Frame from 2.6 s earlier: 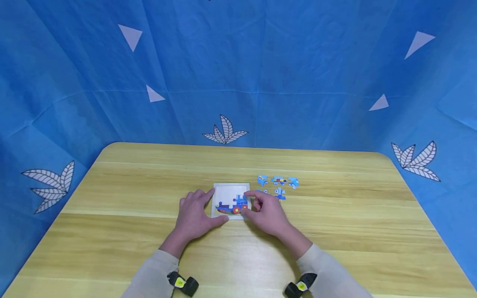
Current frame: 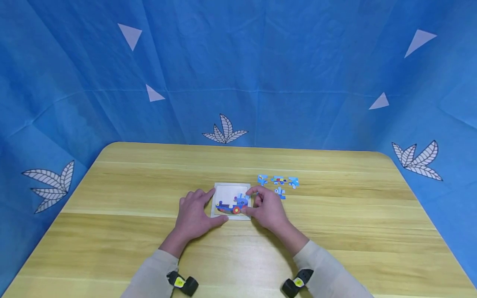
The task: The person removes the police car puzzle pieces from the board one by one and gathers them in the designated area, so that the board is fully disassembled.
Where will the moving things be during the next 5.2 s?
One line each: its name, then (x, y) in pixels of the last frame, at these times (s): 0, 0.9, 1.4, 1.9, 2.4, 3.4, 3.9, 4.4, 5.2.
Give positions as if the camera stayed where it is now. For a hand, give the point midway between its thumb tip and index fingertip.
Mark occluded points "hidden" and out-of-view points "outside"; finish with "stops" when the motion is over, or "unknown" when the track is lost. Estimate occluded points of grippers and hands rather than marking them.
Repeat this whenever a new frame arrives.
light blue edge puzzle piece: (242, 199) (241, 199) (240, 202) (239, 202) (239, 204) (257, 214) (273, 214) (288, 208) (295, 196)
right hand: (245, 202) (245, 202) (244, 203) (244, 204) (244, 205) (261, 215) (277, 215) (291, 209) (298, 196)

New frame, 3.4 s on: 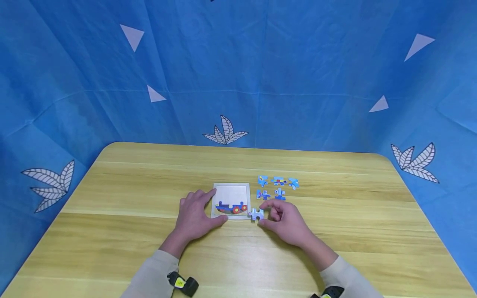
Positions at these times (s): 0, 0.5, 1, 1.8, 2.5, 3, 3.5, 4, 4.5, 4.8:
light blue edge puzzle piece: (257, 214) (273, 214) (288, 209) (295, 198) stops
right hand: (261, 215) (277, 215) (291, 210) (297, 197) (297, 196) (297, 197) (286, 206) (268, 214) (251, 211) (242, 205)

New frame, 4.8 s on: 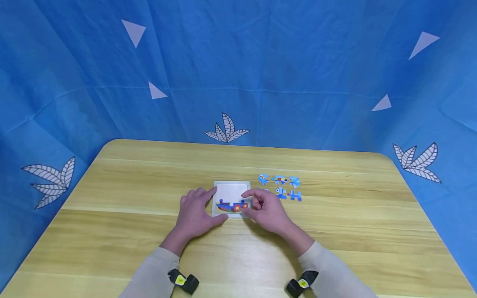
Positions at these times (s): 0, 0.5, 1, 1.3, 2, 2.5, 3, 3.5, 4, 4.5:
right hand: (243, 203) (232, 199) (227, 201) (226, 201) (226, 204) (226, 203) (227, 204) (229, 202) (228, 199) (226, 204)

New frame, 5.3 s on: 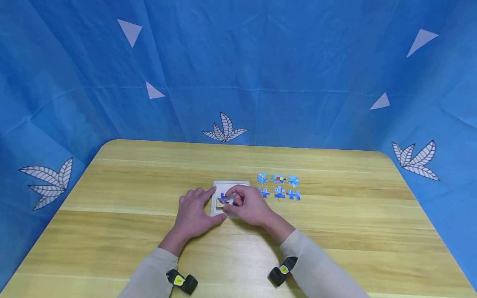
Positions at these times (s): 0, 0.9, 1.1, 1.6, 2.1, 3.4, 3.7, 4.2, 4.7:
corner puzzle piece with blue bumper: (222, 200) (248, 206) (251, 206) (261, 207) (262, 207) hidden hidden hidden hidden
right hand: (227, 202) (251, 209) (255, 209) (264, 210) (265, 209) (238, 203) stops

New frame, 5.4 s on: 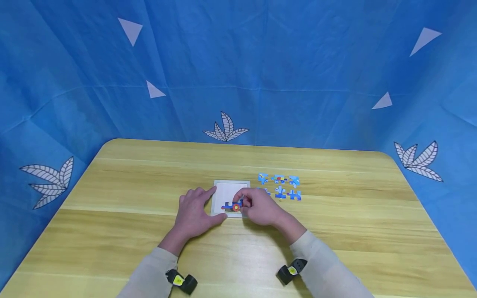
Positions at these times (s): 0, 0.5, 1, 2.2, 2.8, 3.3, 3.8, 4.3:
edge puzzle piece with red wheel: (233, 207) (232, 207) (232, 207) (248, 208) (266, 208) (277, 208) stops
right hand: (240, 205) (235, 209) (235, 211) (250, 210) (268, 209) (280, 208) stops

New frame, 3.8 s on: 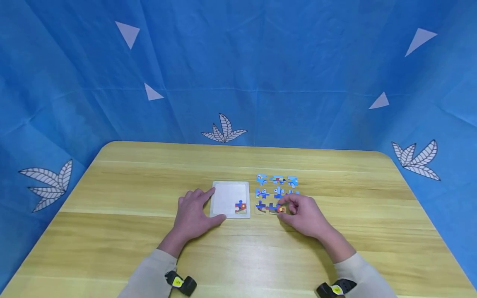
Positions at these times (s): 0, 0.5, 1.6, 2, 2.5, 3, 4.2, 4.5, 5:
right hand: (279, 209) (280, 209) (263, 207) (256, 207) (255, 207) (245, 206) (243, 205) (244, 204) (250, 205)

